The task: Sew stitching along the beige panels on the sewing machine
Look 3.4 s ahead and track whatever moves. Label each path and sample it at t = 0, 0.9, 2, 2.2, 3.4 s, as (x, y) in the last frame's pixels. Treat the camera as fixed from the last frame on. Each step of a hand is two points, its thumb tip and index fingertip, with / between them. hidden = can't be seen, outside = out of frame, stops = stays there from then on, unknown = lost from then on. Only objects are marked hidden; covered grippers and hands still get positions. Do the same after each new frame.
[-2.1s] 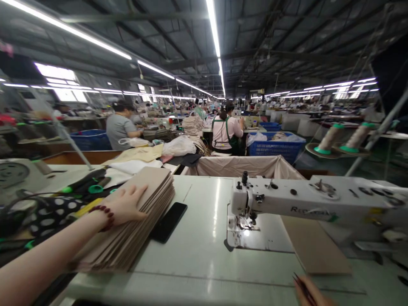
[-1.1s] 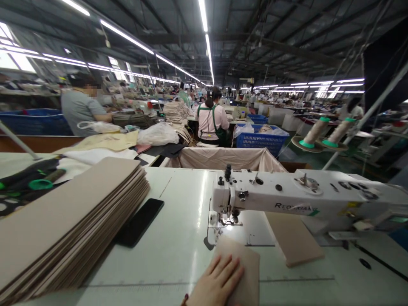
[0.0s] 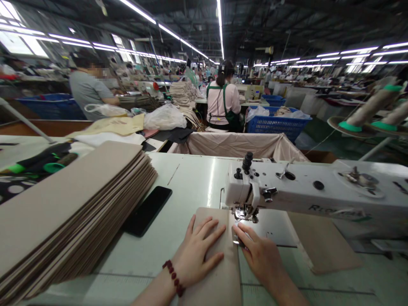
beige fabric panel: (214, 259) (212, 240) (214, 212) (214, 206) (215, 180)

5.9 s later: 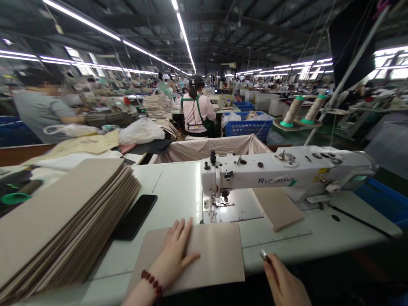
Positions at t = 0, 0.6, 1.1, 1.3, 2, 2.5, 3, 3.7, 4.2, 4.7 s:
beige fabric panel: (190, 256) (117, 236) (48, 218) (47, 218) (49, 211) stops
beige fabric panel: (279, 208) (279, 208) (278, 205) (278, 204) (278, 199) (244, 223) (206, 250) (196, 245) (198, 241) (198, 240)
thread snips: (266, 258) hidden hidden hidden (294, 219) hidden hidden hidden hidden hidden

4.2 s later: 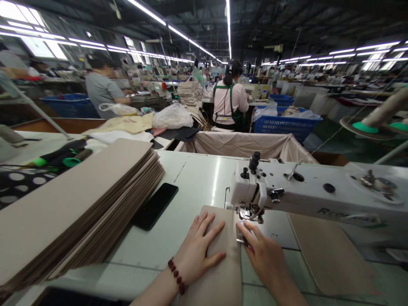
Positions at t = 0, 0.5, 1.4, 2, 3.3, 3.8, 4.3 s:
beige fabric panel: (217, 255) (217, 254) (217, 241) (217, 226) (218, 190) (220, 179) (220, 180)
left hand: (222, 251)/(224, 222) (221, 248)/(224, 221) (219, 245)/(225, 223) (219, 245)/(226, 223) (227, 243)/(232, 219) (229, 230)/(232, 209) (229, 231)/(231, 209)

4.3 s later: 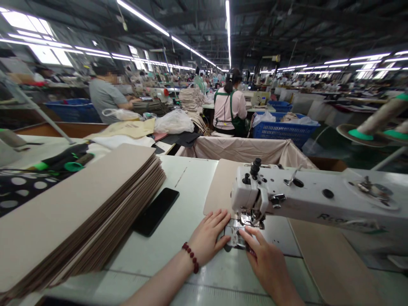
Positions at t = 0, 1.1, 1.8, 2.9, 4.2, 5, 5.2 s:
beige fabric panel: (221, 185) (199, 264) (207, 275) (206, 273) hidden (78, 198) (78, 198)
beige fabric panel: (333, 258) (333, 258) (333, 258) (333, 258) hidden hidden (225, 276)
thread snips: hidden (247, 256) outside outside hidden hidden hidden
left hand: (230, 237)/(233, 215) (172, 288)/(188, 267) outside outside unknown
right hand: (255, 250)/(240, 231) (256, 264)/(240, 243) outside outside unknown

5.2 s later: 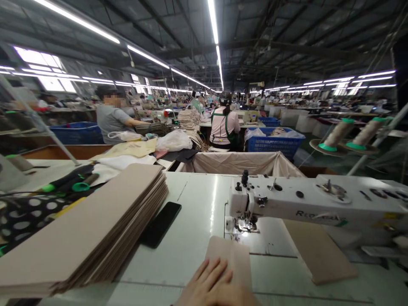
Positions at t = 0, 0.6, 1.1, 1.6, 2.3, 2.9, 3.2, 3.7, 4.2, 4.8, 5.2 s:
beige fabric panel: (226, 276) (220, 269) (220, 264) (219, 264) (219, 246) (219, 232) (220, 222) (219, 210) (220, 196) stops
left hand: outside/(236, 276) (221, 264)/(229, 243) (223, 259)/(230, 238) (221, 255)/(229, 238) (221, 255)/(229, 238) (221, 256)/(229, 239) (221, 258)/(229, 241) (224, 257)/(231, 236) (228, 242)/(231, 222) (228, 240)/(231, 221) (228, 238)/(227, 216)
right hand: (217, 293)/(215, 272) (252, 251)/(239, 234) (252, 250)/(238, 232) (251, 251)/(237, 231) (251, 251)/(237, 233) stops

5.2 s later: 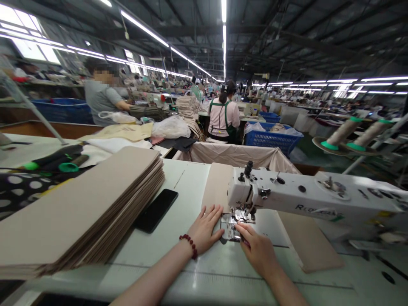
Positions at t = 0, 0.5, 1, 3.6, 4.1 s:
beige fabric panel: (218, 187) (191, 235) (210, 284) (92, 196) (65, 194)
thread snips: (244, 240) (252, 249) outside hidden hidden
left hand: (224, 228)/(225, 207) (198, 247)/(206, 237) (206, 288)/(224, 286) (96, 181)/(84, 170) (125, 221)/(128, 183)
right hand: (246, 240)/(235, 225) (251, 251)/(242, 239) (286, 300)/(277, 288) unknown

